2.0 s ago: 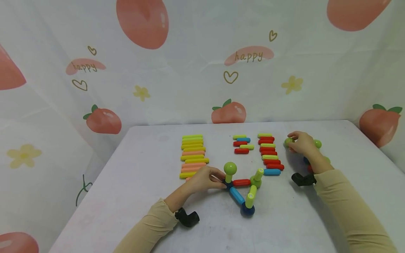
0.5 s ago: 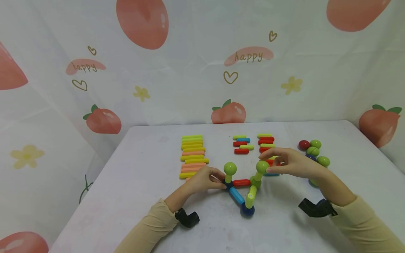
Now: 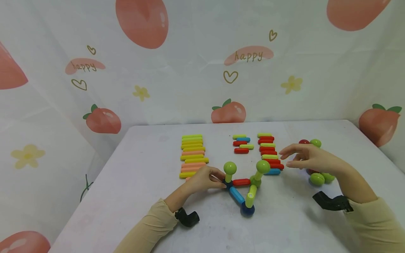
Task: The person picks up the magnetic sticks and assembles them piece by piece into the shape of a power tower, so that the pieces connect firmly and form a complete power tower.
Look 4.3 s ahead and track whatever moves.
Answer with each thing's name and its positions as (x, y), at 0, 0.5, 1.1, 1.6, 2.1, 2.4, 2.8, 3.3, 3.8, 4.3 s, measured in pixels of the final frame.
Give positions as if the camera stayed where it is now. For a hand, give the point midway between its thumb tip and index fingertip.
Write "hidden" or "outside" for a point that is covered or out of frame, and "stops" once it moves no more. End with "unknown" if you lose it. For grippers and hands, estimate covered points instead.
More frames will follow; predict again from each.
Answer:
green magnetic ball: (317, 179) (317, 179) (317, 179) (307, 173) (267, 183) (252, 189) (252, 192) stops
long pink magnetic stick: hidden hidden hidden hidden hidden hidden hidden (189, 180) (196, 181) (202, 182)
left hand: (224, 184) (224, 184) (224, 184) (224, 184) (224, 184) (224, 184) (224, 184) (224, 185) (212, 177) (207, 184)
right hand: (284, 161) (314, 175) (313, 178) (305, 173) (268, 182) (252, 190) (252, 192) (265, 165) (260, 165) (260, 166)

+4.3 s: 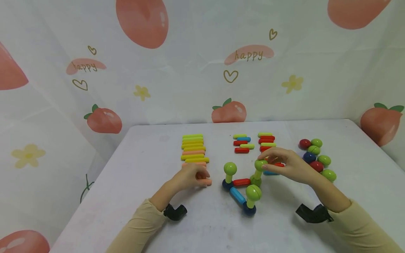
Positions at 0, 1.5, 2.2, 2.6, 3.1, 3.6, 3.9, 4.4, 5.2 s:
long pink magnetic stick: (202, 182) (233, 190) (239, 189) stops
long yellow magnetic stick: (189, 174) (189, 174) (189, 174) (189, 174) (189, 174) (198, 176) (199, 176) (222, 155) (241, 167)
left hand: (207, 183) (237, 196) (242, 194) (237, 190) (206, 175) (202, 177) (203, 177) (219, 149) (232, 159)

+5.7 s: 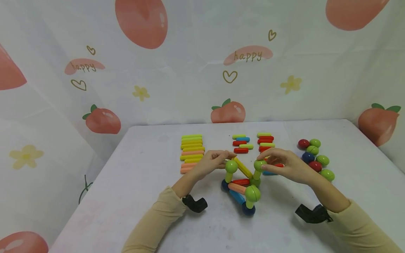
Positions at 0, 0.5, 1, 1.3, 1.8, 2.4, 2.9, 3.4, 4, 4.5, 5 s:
long pink magnetic stick: (187, 170) (187, 170) (187, 170) (187, 170) (187, 170) (187, 170) (200, 171) (216, 152) (248, 170) (251, 179) (252, 179)
left hand: (232, 156) (233, 167) (232, 168) (232, 169) (230, 170) (204, 167) (204, 173) (208, 147) (240, 168) (250, 177) (255, 177)

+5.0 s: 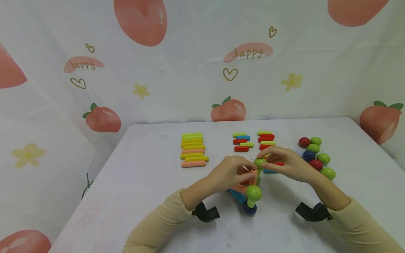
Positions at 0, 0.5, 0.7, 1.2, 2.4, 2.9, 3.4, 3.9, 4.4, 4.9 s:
magnetic stick tower frame: (245, 187) (245, 187) (245, 187) (245, 188) (243, 186) (242, 185) (240, 185) (235, 181) (234, 181) (241, 182)
green magnetic ball: (260, 163) (260, 163) (260, 163) (260, 164) (259, 165) (259, 165) (257, 164) (249, 160) (248, 160) (258, 161)
green magnetic ball: (254, 193) (254, 193) (254, 193) (254, 193) (254, 193) (251, 197) (250, 197) (245, 192) (245, 192) (250, 193)
long pink magnetic stick: (239, 189) (239, 189) (239, 189) (239, 189) (239, 189) (236, 189) (235, 190) (230, 188) (230, 188) (236, 187)
long yellow magnetic stick: (243, 173) (243, 173) (243, 173) (243, 173) (243, 173) (242, 173) (240, 173) (233, 171) (233, 171) (241, 171)
short blue magnetic stick: (271, 171) (271, 171) (271, 171) (271, 171) (271, 171) (271, 171) (271, 171) (271, 171) (271, 171) (262, 145)
left hand: (256, 175) (257, 173) (257, 175) (256, 171) (251, 165) (228, 165) (224, 170) (218, 169) (216, 168) (224, 165)

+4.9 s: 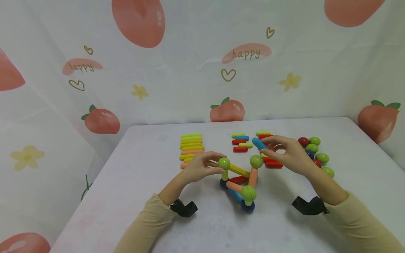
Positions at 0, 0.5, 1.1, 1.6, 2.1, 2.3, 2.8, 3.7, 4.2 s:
magnetic stick tower frame: (240, 182) (242, 182) (243, 182) (234, 176) (231, 172) (232, 172) (237, 172) stops
green magnetic ball: (256, 162) (260, 161) (259, 161) (247, 154) (240, 150) stops
green magnetic ball: (249, 193) (251, 194) (251, 194) (246, 186) (244, 179) (245, 180) (254, 180) (254, 176) (251, 178)
long pink magnetic stick: (234, 187) (237, 187) (237, 187) (231, 182) (229, 179) (229, 179) (236, 181) (237, 181) (234, 180)
long yellow magnetic stick: (239, 171) (242, 171) (242, 171) (232, 167) (228, 164) (228, 164) stops
long pink magnetic stick: (253, 178) (256, 178) (256, 179) (246, 169) (241, 164) (241, 164) (246, 166) (246, 169) hidden
short blue magnetic stick: (260, 145) (244, 155) (242, 162) (232, 157) stops
short red magnetic stick: (274, 165) (274, 165) (274, 165) (274, 165) (272, 166) (271, 165) (254, 161) (250, 165) (246, 163)
left hand: (223, 166) (226, 165) (226, 165) (217, 164) (213, 163) (213, 164) (218, 168) (219, 169) (216, 167)
right hand: (261, 150) (244, 158) (243, 165) (259, 152) (273, 169) (271, 169) (253, 159) (249, 171) (267, 157)

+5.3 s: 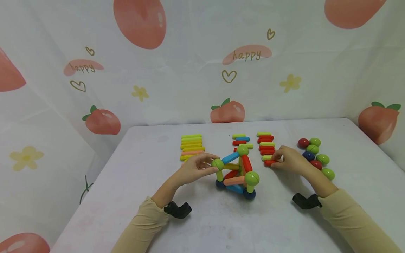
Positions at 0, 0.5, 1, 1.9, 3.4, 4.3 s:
green magnetic ball: (252, 179) (261, 176) (262, 173) (261, 173) (250, 173) (251, 173)
long pink magnetic stick: (235, 181) (243, 182) (243, 182) (241, 183) (232, 176) (234, 176)
short red magnetic stick: (271, 163) (258, 153) (246, 169) (245, 174) (233, 167) (236, 167)
short lime magnetic stick: (268, 157) hidden hidden hidden (262, 147) (244, 137)
left hand: (217, 166) (222, 172) (224, 172) (227, 174) (218, 164) (220, 164)
right hand: (271, 165) (260, 157) (246, 172) (243, 178) (262, 150) (243, 139)

